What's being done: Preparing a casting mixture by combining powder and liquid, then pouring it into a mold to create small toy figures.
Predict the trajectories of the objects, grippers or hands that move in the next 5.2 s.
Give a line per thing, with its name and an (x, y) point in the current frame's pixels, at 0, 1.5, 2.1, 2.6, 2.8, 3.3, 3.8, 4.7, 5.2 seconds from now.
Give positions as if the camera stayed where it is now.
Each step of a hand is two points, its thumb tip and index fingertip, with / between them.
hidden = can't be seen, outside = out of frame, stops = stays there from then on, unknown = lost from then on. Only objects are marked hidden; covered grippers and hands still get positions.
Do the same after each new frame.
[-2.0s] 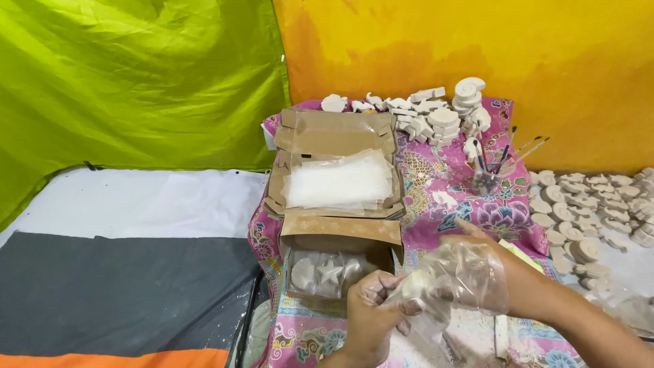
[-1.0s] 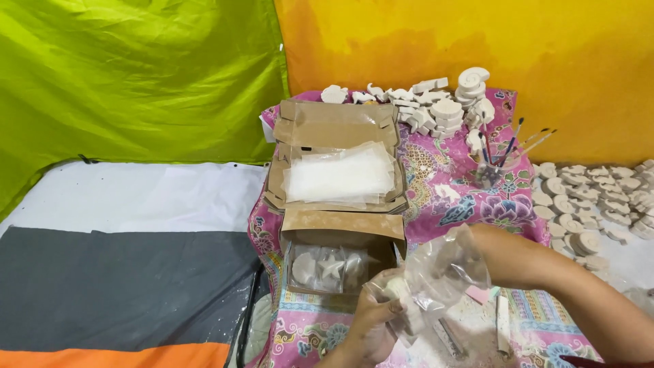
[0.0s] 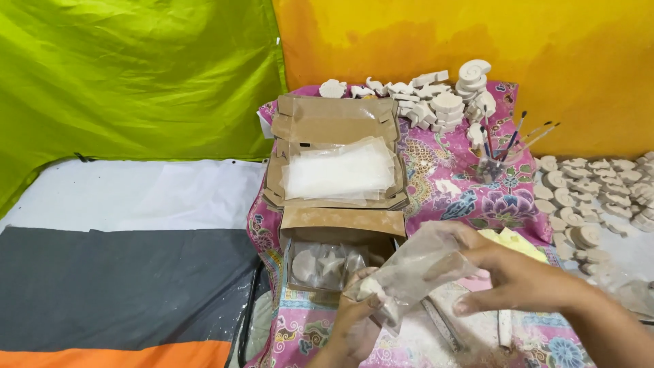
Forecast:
clear plastic bag with white plaster figure: (411, 272) (398, 294) (395, 339) (398, 343) (396, 346) (396, 350) (395, 349) (394, 344) (395, 333)
left hand: (383, 299)/(376, 271) (397, 307)/(380, 314) outside/(379, 350) outside/(402, 367) outside outside outside outside (379, 356)/(383, 342)
right hand: (459, 313)/(430, 287) (391, 277)/(414, 272) outside outside outside outside outside outside outside/(411, 366)

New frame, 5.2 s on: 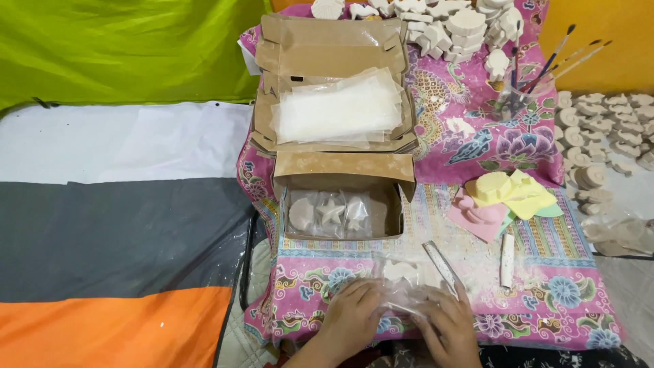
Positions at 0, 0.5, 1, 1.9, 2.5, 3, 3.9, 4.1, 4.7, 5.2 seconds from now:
clear plastic bag with white plaster figure: (400, 283) (399, 275) (401, 265) (401, 272) (368, 198) (379, 208) stops
left hand: (383, 306)/(387, 293) (385, 268)/(383, 256) (398, 272)/(396, 258) (392, 290)/(396, 252) (368, 199)/(367, 192) (364, 213)/(363, 199) (332, 245)/(329, 231) (324, 247)/(328, 236) (329, 248)/(327, 243) (328, 249)/(327, 242)
right hand: (415, 321)/(414, 312) (417, 278)/(415, 264) (412, 265)/(412, 258) (414, 290)/(400, 242) (384, 213)/(385, 197) (405, 223)/(399, 222) (653, 7)/(612, 28) (376, 191)/(377, 199) (312, 198)/(312, 188) (344, 202)/(342, 186)

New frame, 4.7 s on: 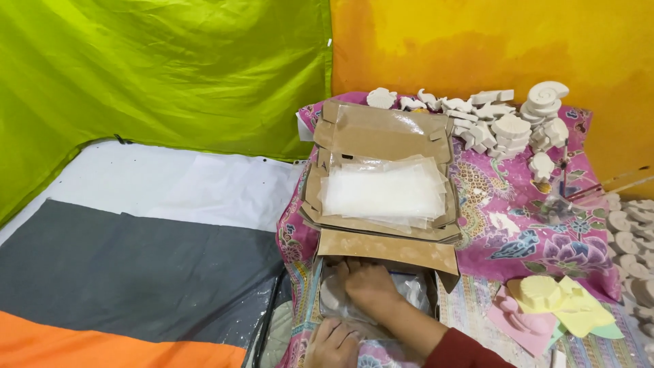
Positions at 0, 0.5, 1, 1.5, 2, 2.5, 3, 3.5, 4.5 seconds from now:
right hand: (347, 278)/(349, 267) (379, 287)/(378, 269) (560, 311)/(525, 307) (587, 190)/(588, 191) (576, 193)/(565, 200) (582, 199)/(579, 199) (580, 197)/(571, 200) (590, 195)/(573, 188) (645, 220)/(627, 183)

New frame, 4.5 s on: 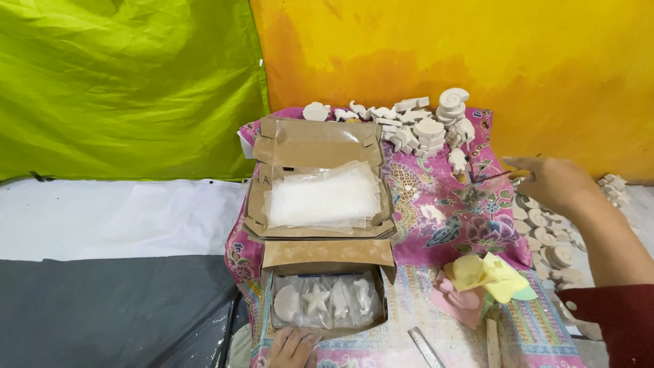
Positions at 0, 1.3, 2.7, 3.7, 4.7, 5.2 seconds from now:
small brown cardboard box: (328, 289) (328, 289) (333, 304) (330, 292) (347, 306) (462, 351)
left hand: (316, 350)/(317, 337) (301, 343)/(297, 325) (328, 341)/(322, 273) (287, 300)/(261, 272) (290, 306)/(282, 297) (297, 308)/(280, 283)
right hand: (526, 191)/(512, 164) (337, 297)/(326, 276) (342, 336)/(341, 278) (390, 285)/(403, 262) (402, 328)/(402, 298) unknown

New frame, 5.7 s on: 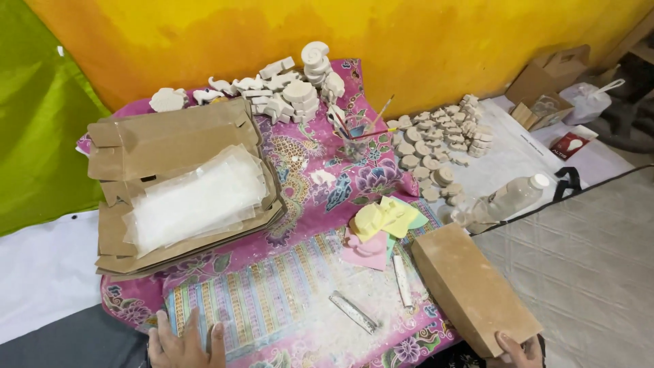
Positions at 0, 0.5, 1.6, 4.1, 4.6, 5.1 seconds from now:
small brown cardboard box: (473, 286) (463, 262) (455, 246) stops
clear plastic cup with white powder: hidden hidden (211, 316) hidden hidden (226, 301)
small mixing cup with stirrer: (460, 219) (460, 219) (460, 219) (474, 210) (472, 208) (419, 208)
left hand: (219, 326)/(192, 311) (224, 323)/(201, 310) (253, 301)/(235, 290) unknown
right hand: (500, 336)/(509, 313) (489, 304)/(495, 289) (506, 238)/(508, 228) (480, 218)/(488, 209) (488, 211)/(487, 215) (446, 231)/(438, 223)

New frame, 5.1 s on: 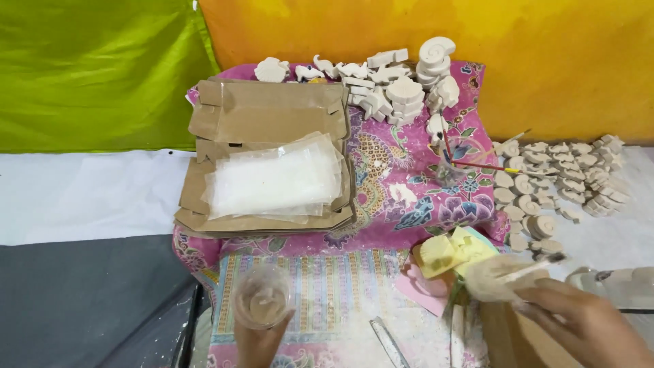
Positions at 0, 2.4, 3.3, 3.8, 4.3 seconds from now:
small mixing cup with stirrer: (501, 278) (365, 274) (365, 274) (342, 290) (314, 322)
clear plastic bottle with white cap: (616, 286) (488, 296) (447, 312) stops
left hand: (292, 312)/(254, 280) (289, 316)/(241, 278) (286, 312)/(245, 277) outside/(255, 356) outside/(263, 362)
right hand: (526, 316)/(518, 300) (528, 296)/(540, 253) (359, 335)/(357, 313) (345, 316)/(348, 305) (345, 344)/(342, 318)

